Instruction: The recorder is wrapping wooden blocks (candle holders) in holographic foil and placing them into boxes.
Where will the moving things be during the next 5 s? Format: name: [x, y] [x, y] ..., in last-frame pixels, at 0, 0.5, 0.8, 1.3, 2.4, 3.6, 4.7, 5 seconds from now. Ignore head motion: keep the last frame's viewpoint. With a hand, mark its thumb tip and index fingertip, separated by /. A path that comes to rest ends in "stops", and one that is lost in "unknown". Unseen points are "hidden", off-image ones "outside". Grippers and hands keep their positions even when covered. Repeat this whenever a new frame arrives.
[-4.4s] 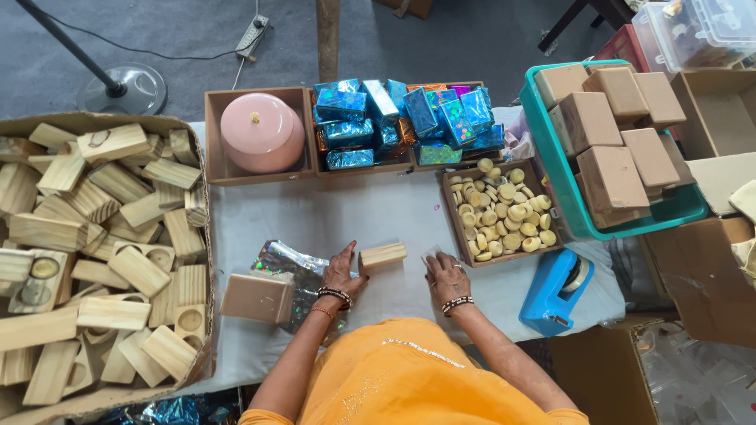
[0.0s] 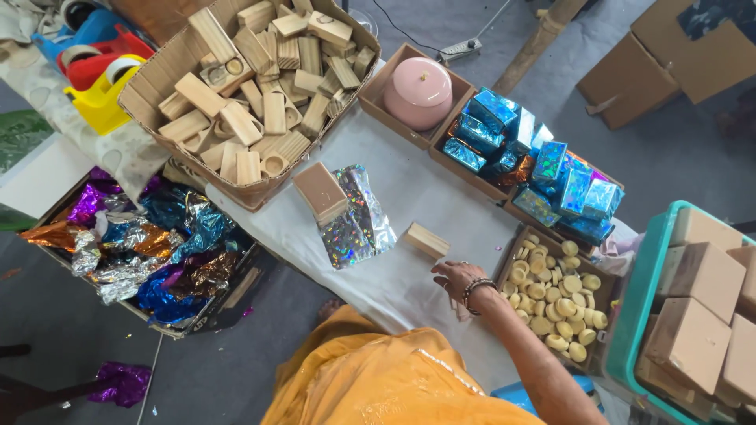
blue and silver holographic foil sheet: [358, 221] [358, 221] [358, 221] [358, 204] [362, 194] [362, 205] [354, 195] [352, 202]
tan rectangular box: [320, 192] [320, 192] [318, 189] [322, 191] [323, 185] [308, 179] stops
right hand: [437, 278]/[436, 271] [433, 290]/[432, 284] [382, 266]/[381, 262] [350, 243]/[353, 237] [359, 219]/[364, 222] [384, 227]/[385, 226] [366, 218]/[363, 213] [361, 214]/[363, 212]

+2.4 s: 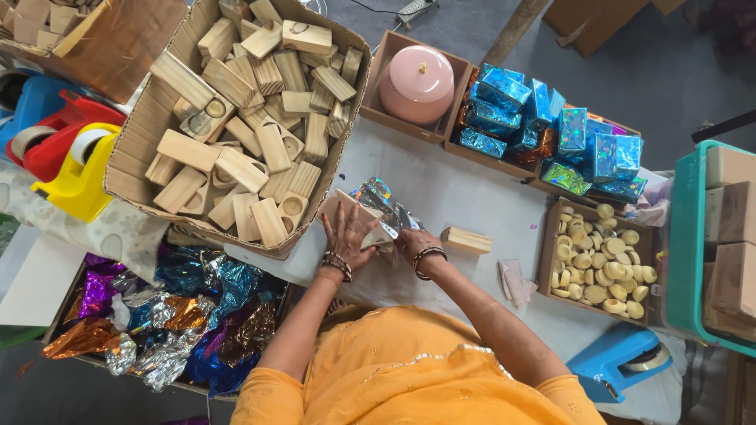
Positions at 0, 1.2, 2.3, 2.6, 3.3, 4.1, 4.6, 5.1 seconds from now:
blue and silver holographic foil sheet: [390, 213] [394, 224] [385, 217] [383, 223] [399, 228] [450, 228] [420, 234] [407, 240]
left hand: [375, 251]/[376, 222] [392, 248]/[391, 245] [400, 280]/[404, 255] [407, 280]/[400, 248] [404, 273]/[398, 257] [422, 275]/[427, 234] [409, 254]/[413, 254] [389, 260]/[395, 263]
right hand: [397, 242]/[402, 242] [425, 243]/[425, 242] [406, 241]/[401, 235] [401, 238]/[401, 234] [427, 245]/[423, 240] [480, 257]/[483, 253] [460, 271]/[473, 244] [458, 256]/[465, 232]

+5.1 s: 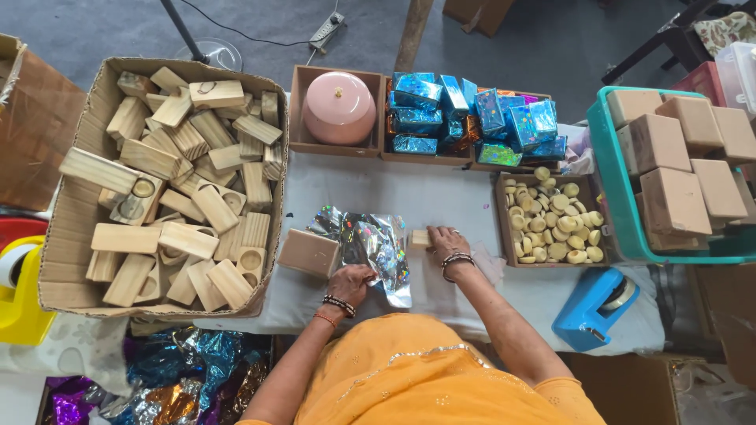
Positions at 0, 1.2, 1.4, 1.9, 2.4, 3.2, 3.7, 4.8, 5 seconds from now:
plain wooden block: [425, 238] [478, 231] [456, 237] [440, 252] [437, 244] [446, 232] hidden hidden hidden
blue and silver holographic foil sheet: [378, 251] [439, 246] [439, 245] [441, 236] [443, 226] [442, 225] [441, 226] [437, 227] [441, 235]
left hand: [367, 276]/[373, 277] [421, 279]/[426, 277] [417, 285]/[422, 276] [415, 282]/[419, 280] [424, 267]/[422, 265] [430, 237]/[427, 228] [438, 250]/[442, 242] [431, 245]/[439, 239] [428, 241]/[436, 215]
right hand: [430, 251]/[429, 226] [472, 246]/[489, 226] [452, 249]/[461, 228] [441, 270]/[439, 251] [449, 261]/[439, 243] [450, 247]/[450, 238] [449, 246]/[451, 235] [445, 217]/[444, 207] [446, 220]/[445, 215]

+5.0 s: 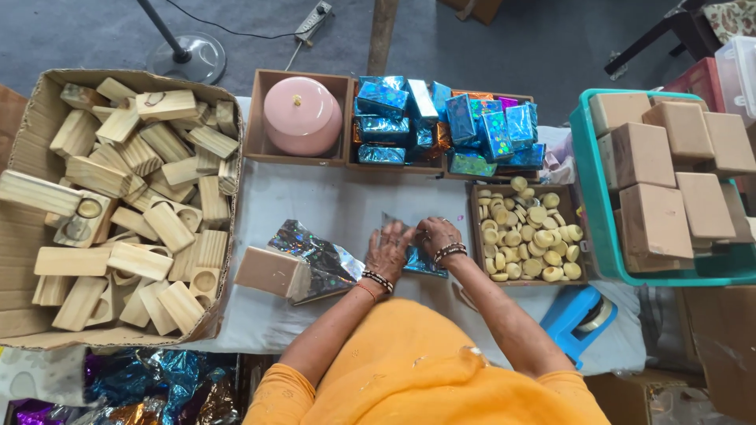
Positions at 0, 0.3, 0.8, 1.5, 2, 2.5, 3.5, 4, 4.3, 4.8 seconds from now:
left hand: [403, 256]/[411, 230] [405, 258]/[414, 232] [395, 255]/[403, 247] [377, 248]/[381, 229] [407, 264]/[406, 266] [407, 265]/[409, 262] [405, 225]/[409, 212] [412, 282]/[413, 259] [404, 303]/[403, 285] [393, 284]/[404, 263]
right hand: [422, 234]/[421, 229] [429, 259]/[423, 255] [425, 270]/[419, 265] [426, 274]/[422, 266] [431, 280]/[425, 272] [440, 279]/[437, 262] [428, 261]/[424, 249] [421, 262]/[423, 248] [418, 271]/[418, 245] [424, 271]/[416, 241]

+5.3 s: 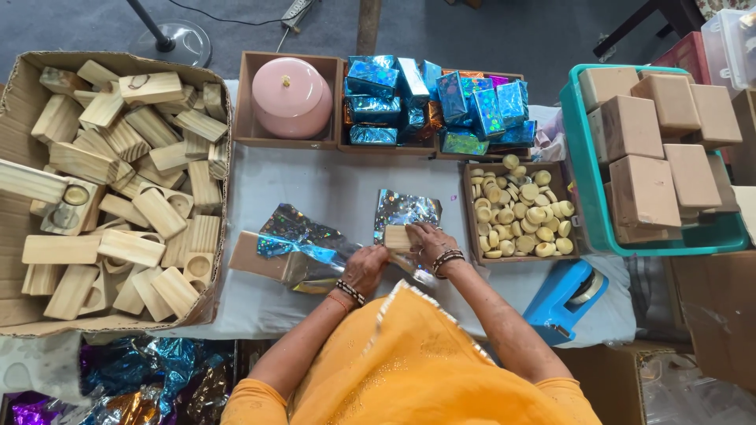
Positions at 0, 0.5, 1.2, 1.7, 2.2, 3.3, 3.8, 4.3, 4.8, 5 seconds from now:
blue and silver holographic foil sheet: [408, 224] [407, 220] [406, 221] [404, 220] [405, 221] [408, 235] [395, 238] [402, 238] [404, 215] [403, 214]
left hand: [386, 260]/[385, 257] [385, 230]/[382, 225] [404, 246]/[411, 238] [407, 246]/[409, 237] [403, 241]/[408, 239] [393, 239]/[393, 238] [376, 245]/[377, 234] [394, 250]/[403, 229] [394, 229]/[397, 211] [396, 227]/[397, 209]
right hand: [411, 253]/[409, 225] [415, 244]/[418, 229] [420, 235]/[427, 226] [428, 212]/[429, 208] [418, 214]/[417, 205] [409, 252]/[409, 238] [411, 251]/[409, 241] [413, 251]/[411, 237] [409, 230]/[411, 210] [409, 222]/[412, 212]

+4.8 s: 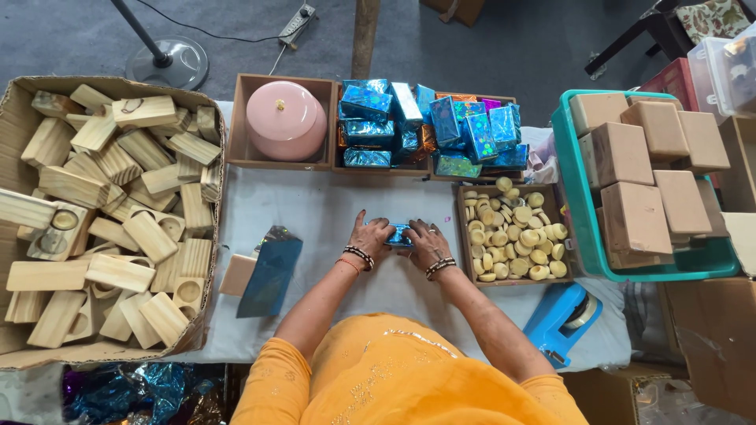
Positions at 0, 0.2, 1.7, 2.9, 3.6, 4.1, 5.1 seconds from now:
left hand: [390, 248]/[393, 230] [392, 247]/[393, 228] [393, 241]/[389, 237] [391, 233]/[394, 228] [389, 235]/[387, 234] [369, 248]/[366, 247] [390, 250]/[396, 237]
right hand: [404, 250]/[406, 230] [405, 241]/[407, 232] [406, 224]/[404, 223] [408, 230]/[405, 229] [405, 251]/[403, 240] [406, 252]/[402, 238] [405, 265]/[404, 238]

